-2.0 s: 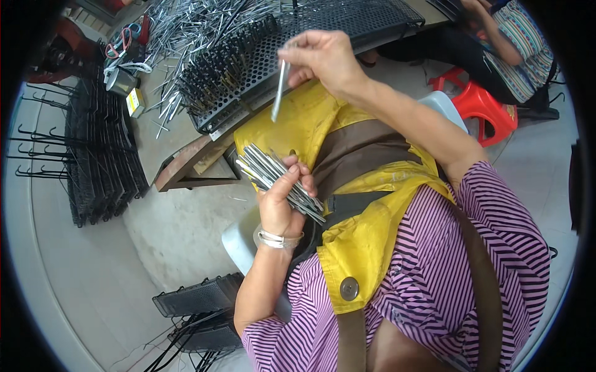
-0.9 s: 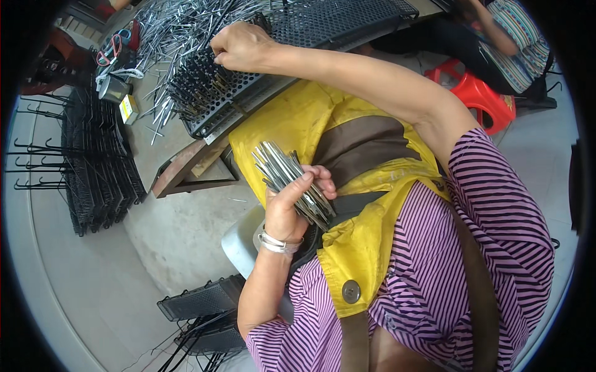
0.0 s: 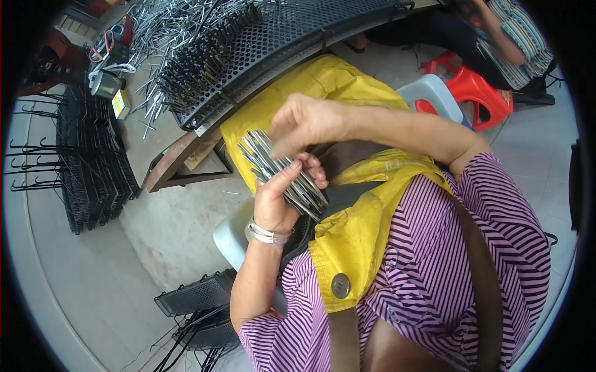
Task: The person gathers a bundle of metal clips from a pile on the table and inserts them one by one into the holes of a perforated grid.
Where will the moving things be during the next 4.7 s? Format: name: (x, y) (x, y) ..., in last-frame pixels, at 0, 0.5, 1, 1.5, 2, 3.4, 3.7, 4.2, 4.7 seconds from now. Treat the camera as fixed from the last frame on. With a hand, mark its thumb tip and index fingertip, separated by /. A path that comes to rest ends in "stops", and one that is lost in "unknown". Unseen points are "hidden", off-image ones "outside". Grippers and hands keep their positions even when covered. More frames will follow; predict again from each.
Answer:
large bundle of metal clips: (283, 174) (281, 173) (278, 176) (278, 176) (271, 174) stops
small bunch of metal clips: hidden (306, 167) (306, 166) (304, 162) (287, 108) hidden hidden hidden hidden
left hand: (296, 165)/(303, 156) (302, 165)/(300, 149) (298, 161)/(295, 150) (302, 162)/(299, 151) (289, 161)/(287, 154) (285, 161)/(291, 154) unknown
right hand: (273, 152)/(281, 152) (289, 151)/(288, 152) (289, 147)/(292, 149) (290, 139)/(289, 138) (281, 76)/(281, 78) (209, 52)/(210, 47) (209, 47)/(210, 45) (218, 45)/(218, 44) (252, 130)/(266, 124)

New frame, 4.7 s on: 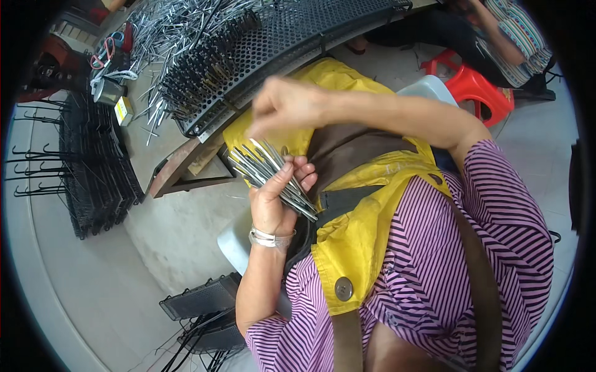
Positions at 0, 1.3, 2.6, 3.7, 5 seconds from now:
small bunch of metal clips: hidden (296, 157) (232, 69) (218, 54) hidden
left hand: (288, 166)/(290, 158) (301, 170)/(304, 157) (283, 163)/(295, 155) stops
right hand: (252, 135)/(266, 129) (275, 133)/(275, 131) (226, 59)/(226, 57) (209, 58)/(229, 48) (287, 45)/(287, 52)

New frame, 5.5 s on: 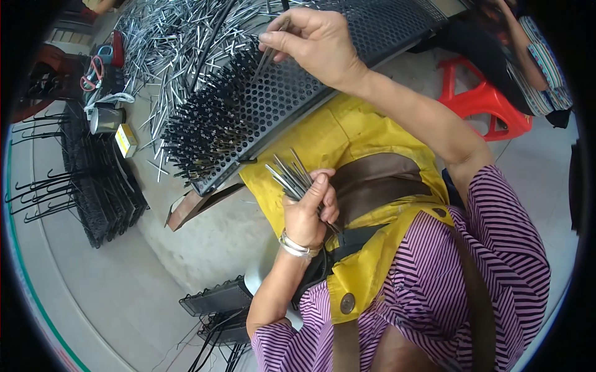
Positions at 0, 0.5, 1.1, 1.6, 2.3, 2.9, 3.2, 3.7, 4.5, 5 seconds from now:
large bundle of metal clips: (300, 186) (303, 185) (302, 187) (314, 195) (309, 195) (306, 194) (307, 193) (309, 194) (317, 200) (315, 200)
small bunch of metal clips: (269, 51) (235, 70) (236, 59) hidden hidden hidden hidden hidden hidden hidden
small bunch of metal clips: hidden hidden hidden (320, 167) (274, 55) (246, 74) (231, 69) hidden hidden hidden
small bunch of metal clips: hidden hidden hidden hidden hidden hidden hidden hidden (307, 174) (315, 135)
left hand: (321, 175)/(329, 172) (326, 179)/(336, 176) (325, 180)/(334, 175) (332, 184)/(341, 177) (325, 183)/(332, 175) (322, 183)/(330, 175) (323, 182)/(330, 176) (326, 183)/(333, 176) (332, 194)/(346, 182) (332, 188)/(344, 180)
right hand: (261, 39)/(265, 42) (236, 63)/(239, 59) (240, 51)/(246, 48) (319, 176)/(322, 175) (269, 48)/(270, 49) (244, 82)/(247, 72) (238, 75)/(241, 69) (240, 82)/(260, 76) (299, 181)/(301, 173) (308, 109)/(310, 110)

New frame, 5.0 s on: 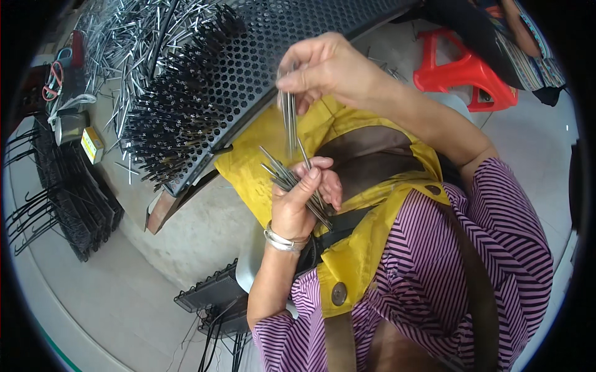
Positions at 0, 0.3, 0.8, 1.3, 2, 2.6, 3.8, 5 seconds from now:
small bunch of metal clips: (289, 113) (262, 67) (217, 54) (209, 56) (179, 75) hidden hidden hidden
right hand: (279, 85)/(281, 85) (267, 28)/(265, 31) (212, 47)/(210, 37) (197, 55)/(196, 45) (184, 81)/(187, 72) (195, 70)/(209, 56) (288, 156)/(284, 147) (201, 82)/(198, 73)

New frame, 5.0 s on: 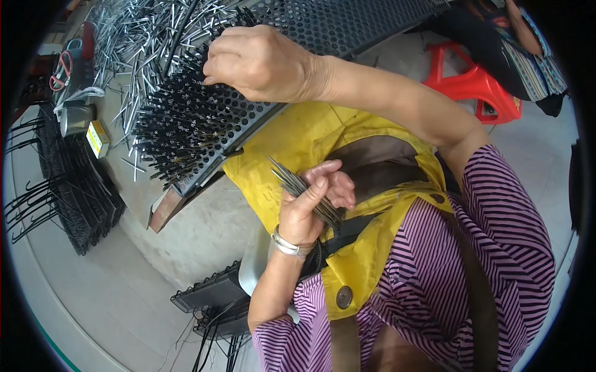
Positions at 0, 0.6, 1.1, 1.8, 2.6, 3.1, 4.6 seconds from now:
large bundle of metal clips: (304, 193) (317, 195) (309, 188) (302, 189) (309, 201) stops
small bunch of metal clips: hidden hidden (331, 165) (328, 166) (256, 20) (248, 26) hidden
small bunch of metal clips: hidden hidden hidden hidden (313, 163) (314, 163) (323, 176)
left hand: (321, 179)/(336, 161) (340, 188)/(350, 178) (334, 177)/(344, 170) (323, 172)/(336, 167) (328, 184)/(336, 175) stops
right hand: (216, 80)/(214, 71) (303, 175)/(304, 170) (322, 164)/(327, 164) (322, 157)/(325, 160) (258, 6)/(255, 1) (247, 14)/(248, 11) (308, 142)/(305, 144)

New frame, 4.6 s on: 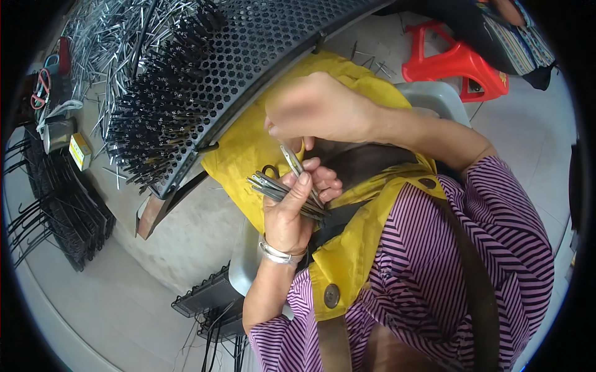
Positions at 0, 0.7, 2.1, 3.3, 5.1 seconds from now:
small bunch of metal clips: (296, 167) (253, 35) hidden hidden hidden
small bunch of metal clips: hidden hidden hidden (293, 147) (204, 38)
left hand: (304, 175)/(315, 162) (310, 177)/(320, 159) (308, 184)/(322, 166) (291, 174)/(303, 165) (283, 175)/(297, 169)
right hand: (275, 133)/(274, 136) outside (175, 49)/(175, 38) (281, 130)/(282, 129) (192, 39)/(198, 34)

